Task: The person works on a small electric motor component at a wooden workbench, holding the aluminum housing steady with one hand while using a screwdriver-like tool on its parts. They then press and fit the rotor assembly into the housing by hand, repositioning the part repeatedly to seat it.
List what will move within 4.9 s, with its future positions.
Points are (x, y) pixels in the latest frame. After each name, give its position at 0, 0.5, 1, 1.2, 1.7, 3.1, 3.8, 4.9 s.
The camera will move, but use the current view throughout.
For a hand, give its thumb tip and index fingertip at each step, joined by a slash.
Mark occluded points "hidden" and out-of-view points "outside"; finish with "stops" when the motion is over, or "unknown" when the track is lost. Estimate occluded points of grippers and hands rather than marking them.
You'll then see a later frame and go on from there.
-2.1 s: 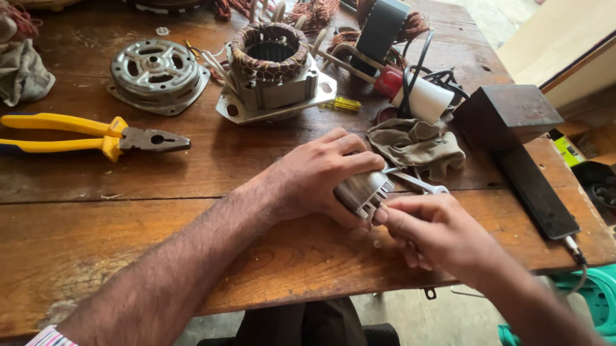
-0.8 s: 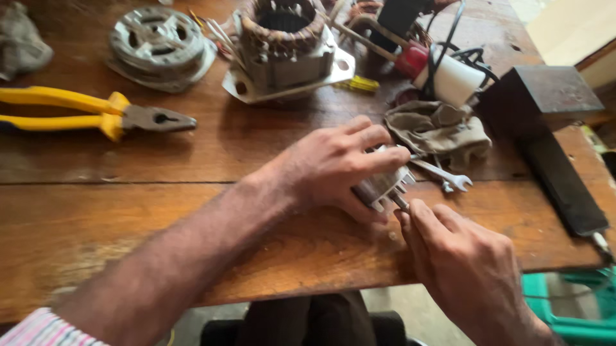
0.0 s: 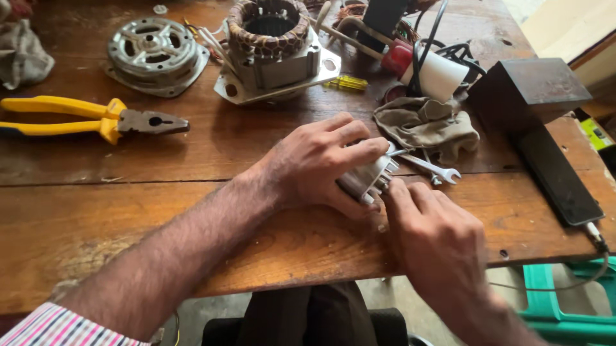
metal motor rotor with shaft: (367, 178) (353, 176) (358, 179) (354, 183) (362, 180) (354, 181) stops
small piece of sandpaper: hidden hidden hidden hidden hidden (401, 230) (386, 211) (372, 195)
left hand: (369, 213)/(384, 144) (352, 212)/(370, 141) (361, 219)/(375, 150) (349, 224)/(375, 149) (354, 225)/(382, 149) (358, 220)/(371, 151) (359, 217)/(374, 148) (354, 216)/(376, 147)
right hand: (398, 213)/(398, 192) (385, 215)/(387, 193) (387, 215)/(393, 198) (385, 220)/(386, 193) (386, 223)/(394, 205) (381, 229)/(416, 215) (383, 217)/(387, 201) (371, 199)/(376, 185)

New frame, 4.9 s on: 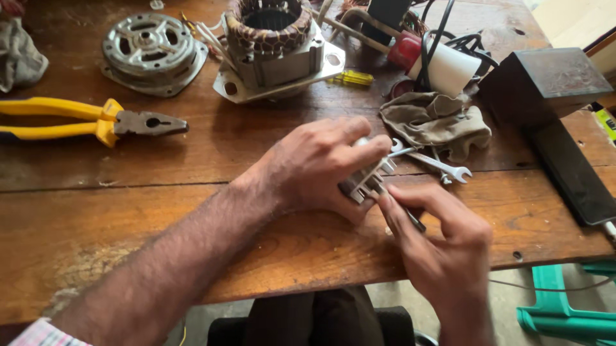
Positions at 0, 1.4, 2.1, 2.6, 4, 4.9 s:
left hand: (363, 214)/(387, 143) (374, 221)/(386, 140) (365, 216)/(386, 143) (375, 216)/(385, 138) (373, 234)/(386, 139) (370, 231)/(386, 141)

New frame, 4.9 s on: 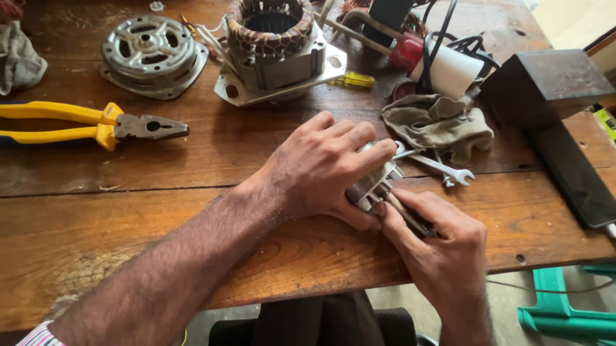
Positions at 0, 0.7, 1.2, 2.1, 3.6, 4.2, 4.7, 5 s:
left hand: (372, 232)/(389, 142) (380, 230)/(386, 143) (379, 231)/(387, 143) (380, 227)/(387, 143) (372, 223)/(384, 143) (371, 220)/(381, 147) (372, 215)/(384, 147) (374, 221)/(383, 149)
right hand: (384, 208)/(390, 190) (410, 200)/(402, 187) (393, 213)/(400, 187) (390, 208)/(391, 196) (391, 202)/(393, 190) (388, 203)/(387, 194) (392, 207)/(391, 195) (395, 204)/(393, 196)

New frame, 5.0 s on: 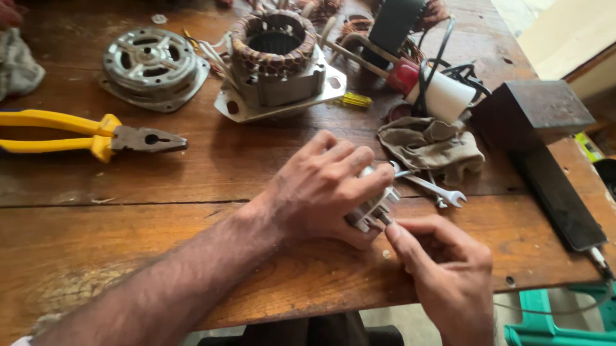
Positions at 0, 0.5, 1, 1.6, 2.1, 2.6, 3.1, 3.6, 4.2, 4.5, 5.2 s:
metal motor rotor with shaft: (372, 206) (369, 214) (363, 204) (361, 198) (360, 200) (365, 197) stops
small piece of sandpaper: hidden hidden hidden (385, 220) (377, 209) (389, 218) (404, 229) (421, 236) stops
left hand: (372, 245)/(382, 174) (367, 247)/(387, 176) (359, 239)/(385, 168) (358, 226)/(382, 164) (363, 231)/(383, 169) (365, 230)/(381, 164) (368, 232)/(385, 160) (370, 238)/(384, 167) (373, 231)/(382, 166) stops
right hand: (393, 228)/(391, 220) (387, 228)/(385, 221) (385, 226)/(385, 218) (384, 219)/(388, 207) (381, 221)/(389, 210) (386, 229)/(395, 214) (390, 228)/(401, 213) (429, 225)/(413, 212) (396, 235)/(391, 215) stops

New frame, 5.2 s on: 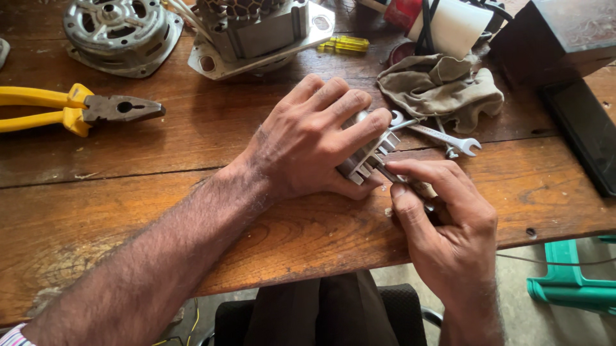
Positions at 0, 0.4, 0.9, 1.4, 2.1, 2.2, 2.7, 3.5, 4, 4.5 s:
small piece of sandpaper: (423, 188) (421, 186) (422, 199) (415, 195) (459, 187) (458, 194) hidden hidden (474, 135) hidden
left hand: (373, 186)/(379, 116) (372, 204)/(387, 113) (371, 193)/(389, 118) (366, 203)/(394, 113) (379, 180)/(400, 112) (382, 182)/(399, 111) (377, 178)/(393, 112) (383, 186)/(398, 107) (380, 188)/(397, 110) (374, 188)/(392, 111)
right hand: (398, 189)/(393, 166) (394, 192)/(396, 164) (395, 195)/(386, 174) (389, 198)/(387, 168) (445, 197)/(443, 174) (458, 204)/(458, 182) (485, 89)/(506, 87) (511, 69)/(518, 69) (443, 142)/(466, 94) (485, 127)/(461, 104)

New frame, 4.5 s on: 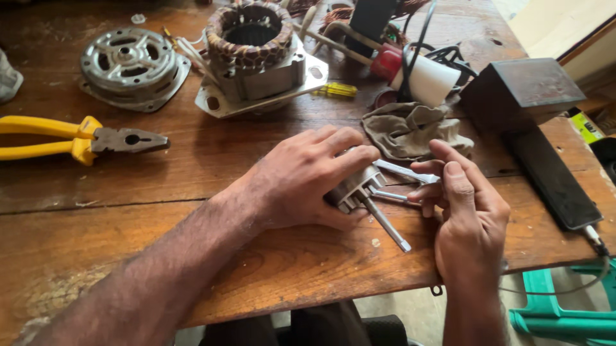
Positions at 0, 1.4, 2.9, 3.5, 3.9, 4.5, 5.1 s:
small piece of sandpaper: hidden (390, 204) (374, 206) (377, 210) hidden hidden hidden
left hand: (360, 220)/(375, 151) (369, 216)/(368, 151) (357, 226)/(369, 157) (349, 222)/(369, 157) (345, 222)/(369, 157) (352, 224)/(370, 156) (346, 227)/(372, 163)
right hand: (456, 167)/(435, 147) (403, 216)/(402, 193) (377, 211)/(383, 197) (377, 211)/(381, 195) (371, 213)/(375, 200) (370, 212)/(376, 199) (371, 217)/(378, 204)

